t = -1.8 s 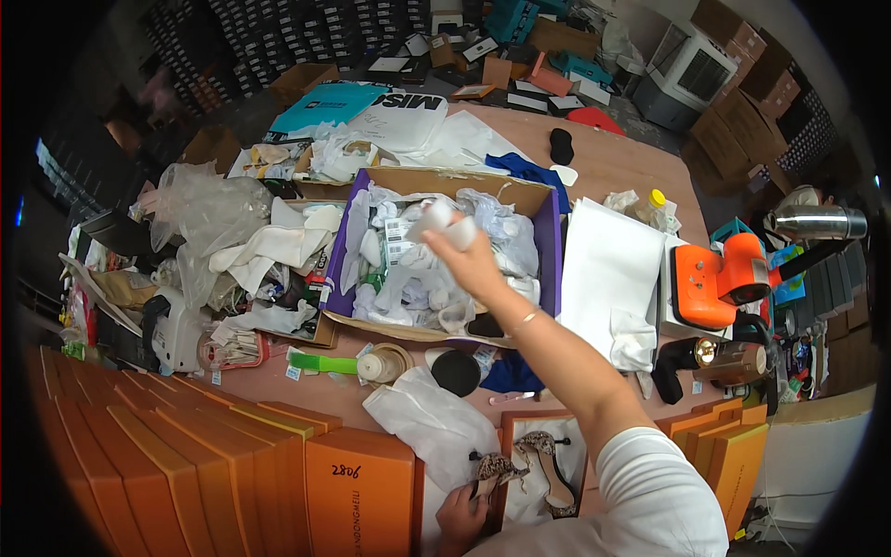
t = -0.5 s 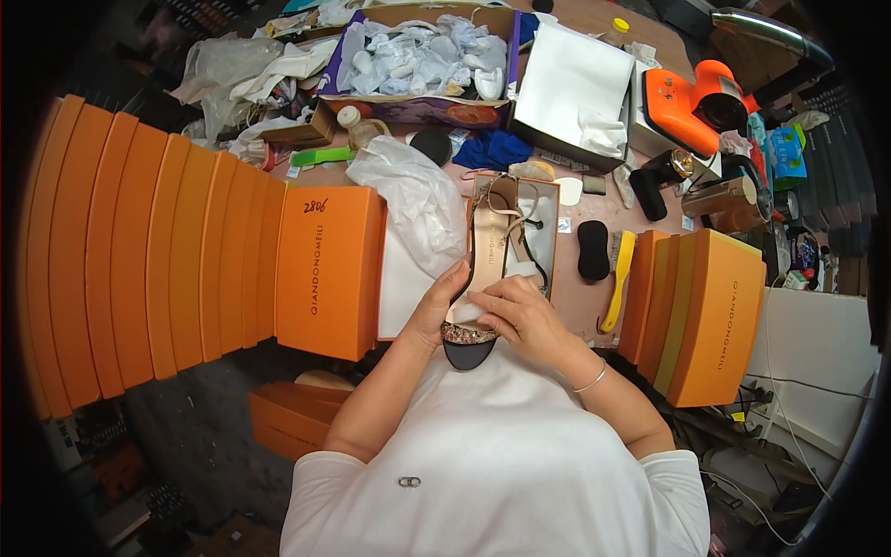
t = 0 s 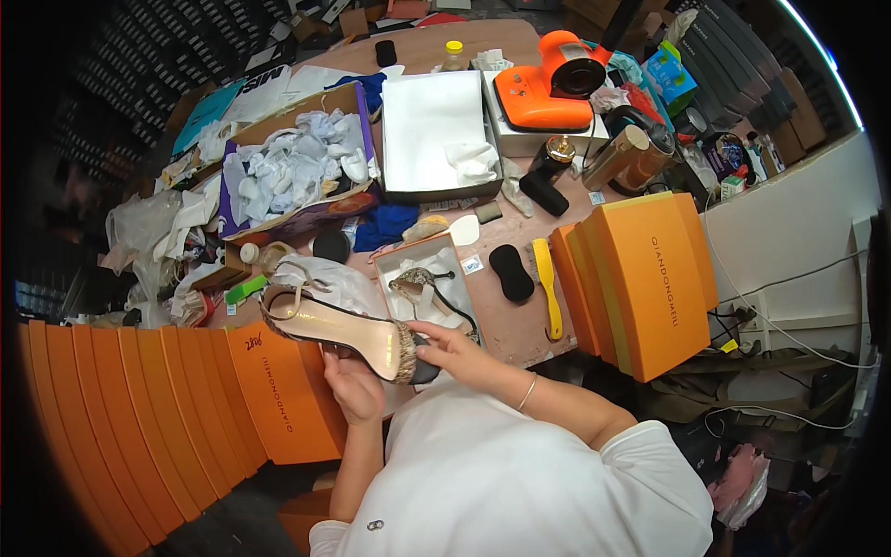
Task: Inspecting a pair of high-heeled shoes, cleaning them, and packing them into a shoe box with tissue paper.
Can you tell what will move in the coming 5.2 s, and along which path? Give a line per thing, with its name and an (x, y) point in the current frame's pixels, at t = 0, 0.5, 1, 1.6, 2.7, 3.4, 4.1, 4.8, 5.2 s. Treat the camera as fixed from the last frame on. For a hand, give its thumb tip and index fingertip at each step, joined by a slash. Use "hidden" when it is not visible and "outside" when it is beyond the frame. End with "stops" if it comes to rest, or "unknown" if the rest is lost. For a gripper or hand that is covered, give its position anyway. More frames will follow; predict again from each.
snakeskin high-heeled sandal: (348, 334) (422, 394) (413, 423) (413, 432) (367, 402) (353, 356) (382, 365) (388, 369) (377, 359)
yellow-handled brush: (546, 278) (545, 276) (491, 358) (439, 372) (539, 252) stops
left hand: (322, 351)/(336, 318) (451, 368)/(457, 338) (440, 394)/(447, 379) (443, 400)/(449, 377) (407, 411)/(384, 375) (343, 341)/(377, 328) (386, 351)/(416, 341) (378, 350)/(411, 340) (361, 336)/(393, 328)
right hand: (416, 354)/(404, 328) (541, 295)/(550, 269) (530, 383)/(515, 357) (474, 392)/(452, 371) (426, 369)/(418, 370) (429, 331)/(438, 315) (433, 406)/(397, 390) (432, 414)/(410, 394) (432, 317)/(426, 293)

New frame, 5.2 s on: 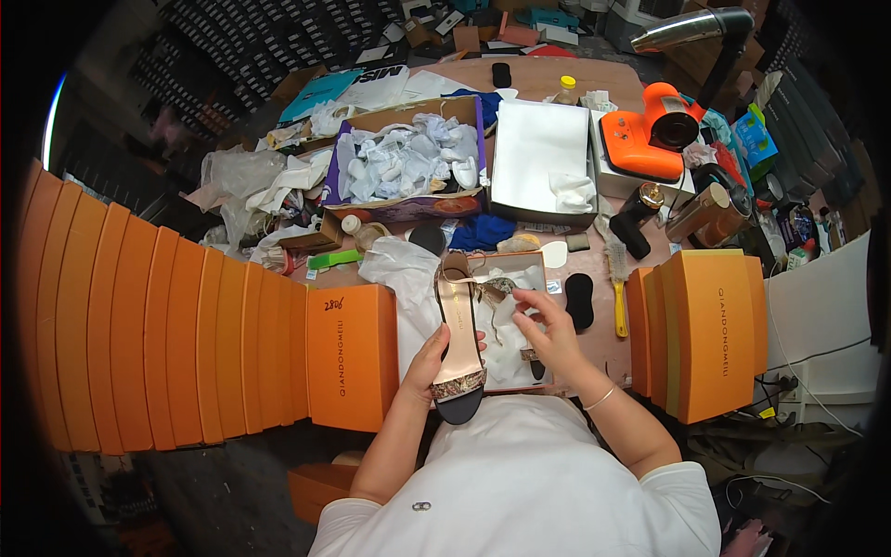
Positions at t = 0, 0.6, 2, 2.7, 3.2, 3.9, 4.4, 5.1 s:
snakeskin high-heeled sandal: (458, 341) (439, 335) (454, 311) stops
snakeskin high-heeled sandal: (510, 304) (510, 304) (510, 322) (521, 316) (486, 303) (414, 333) (430, 329) (446, 322)
small white shoe stuffing: (505, 308) (505, 308) (544, 305) (459, 213) hidden hidden hidden hidden
left hand: (442, 322)/(472, 324) (440, 351)/(433, 332) (513, 339)/(506, 330) (527, 319)/(519, 310) (476, 293)/(487, 285) (385, 330)/(413, 319) (418, 324)/(431, 314) (460, 331)/(459, 319)
right hand: (515, 317)/(515, 295) (447, 346)/(453, 348) (533, 310)/(541, 303) (480, 207)/(477, 195) (563, 336)/(558, 332) (514, 371)/(503, 354) (505, 374)/(500, 332) (521, 356)/(514, 346)

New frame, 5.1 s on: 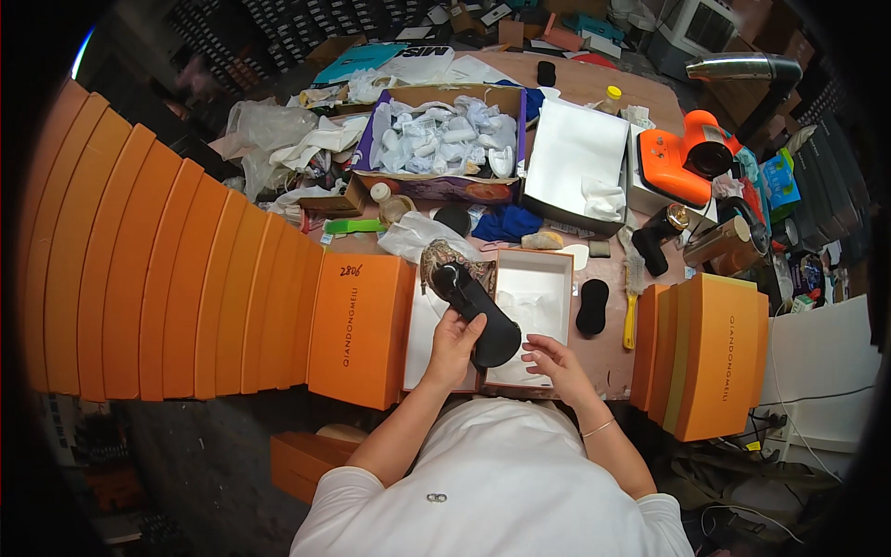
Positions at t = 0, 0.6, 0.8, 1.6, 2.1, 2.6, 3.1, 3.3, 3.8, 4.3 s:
snakeskin high-heeled sandal: (482, 276) (482, 276) (482, 276) (482, 276) (482, 276) (482, 276) (482, 276) (482, 276) (482, 276) (465, 308)
snakeskin high-heeled sandal: (471, 304) (512, 341) (515, 345) (641, 360) (541, 390) (524, 424) (560, 415) (582, 372) (601, 348) (615, 337)
white tissue shoe bag: (528, 315) (528, 315) (528, 315) (586, 265) (513, 346) (508, 350) (553, 378) (592, 373) (608, 353) (613, 337)
left hand: (481, 315)/(480, 303) (507, 355)/(525, 342) (515, 373)/(533, 361) (553, 302)/(559, 291) (491, 381)/(482, 350) (494, 351)/(493, 341) (546, 414)/(560, 398) (587, 436)/(615, 427) (593, 451)/(611, 433) (463, 315)/(461, 302)
right hand: (533, 350)/(526, 339) (537, 364)/(534, 326) (524, 411)/(533, 347) (669, 401)/(619, 360) (556, 399)/(528, 386) (557, 441)/(516, 426) (592, 418)/(549, 412) (594, 389)/(572, 372) (598, 359)/(601, 337) (608, 409)/(610, 378)

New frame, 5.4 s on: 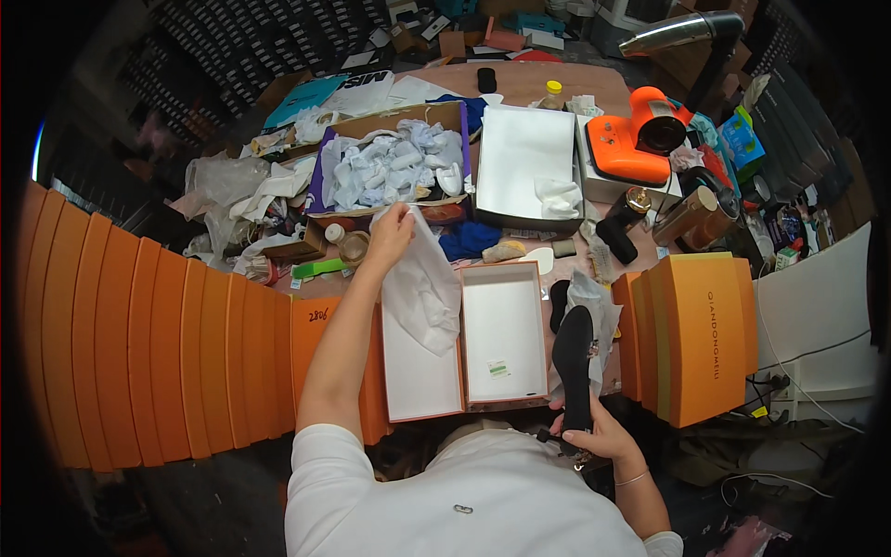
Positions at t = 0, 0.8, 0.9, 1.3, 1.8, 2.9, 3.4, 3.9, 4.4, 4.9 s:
snakeskin high-heeled sandal: (574, 373) (505, 401) (508, 406) (514, 385) (520, 362) (502, 363) (501, 330) stops
snakeskin high-heeled sandal: (596, 320) (596, 320) (596, 320) (596, 320) (596, 320) (596, 320) (596, 320) (592, 333) (602, 352) (592, 350)
white tissue shoe bag: (419, 283) (464, 338) (465, 339) (493, 341) (513, 343) (494, 370) (498, 337) (490, 335) stops
white tissue shoe bag: (594, 317) (594, 317) (594, 317) (594, 317) (594, 317) (594, 317) (594, 317) (592, 333) (604, 347) (593, 348)
left hand: (411, 213)/(411, 215) (434, 356)/(430, 347) (448, 353)/(444, 340) (518, 419)/(532, 411) (540, 430)/(549, 420) (471, 385)/(479, 370) (489, 396)/(483, 366) (557, 380)/(567, 344) (575, 342)/(594, 324) (571, 337)/(588, 321)
right hand: (565, 435)/(566, 381) (559, 402)/(500, 392) (559, 406)/(499, 400) (530, 364)/(503, 362) (500, 348)/(494, 334) (508, 457)/(491, 455) (492, 356)/(501, 330) (594, 386)/(598, 355) (617, 359)/(626, 337) (598, 374)/(604, 352)

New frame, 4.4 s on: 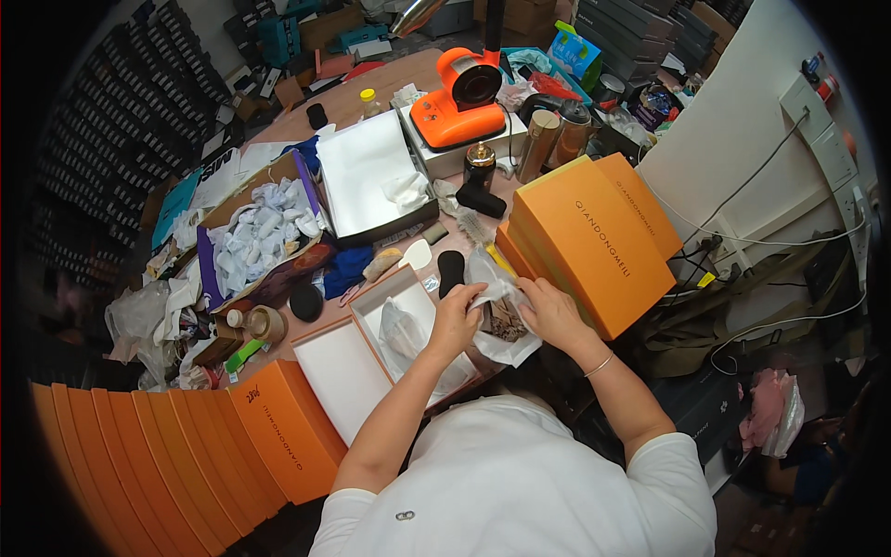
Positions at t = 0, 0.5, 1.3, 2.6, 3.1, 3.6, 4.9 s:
snakeskin high-heeled sandal: (498, 309) (489, 312) (460, 335) (404, 332) hidden hidden hidden
white tissue shoe bag: (498, 304) (489, 309) (456, 340) (405, 327) hidden hidden hidden
orange shoe box base: (411, 334) (411, 334) (411, 334) (411, 334) (423, 337) (400, 346) (443, 304)
orange shoe box lid: (343, 379) (343, 379) (343, 379) (344, 377) (412, 334) (400, 340) (405, 310)
left hand: (476, 311)/(485, 287) (466, 309)/(473, 288) (443, 356)/(468, 361) (401, 425)/(393, 421) (405, 369)/(390, 355) (379, 375)/(400, 368) (398, 390)/(414, 354)
right hand: (524, 307)/(522, 283) (516, 329)/(511, 306) (470, 365)/(453, 359) (366, 392)/(367, 372) (471, 351)/(469, 342) (438, 390)/(441, 348) (554, 385)/(548, 387)

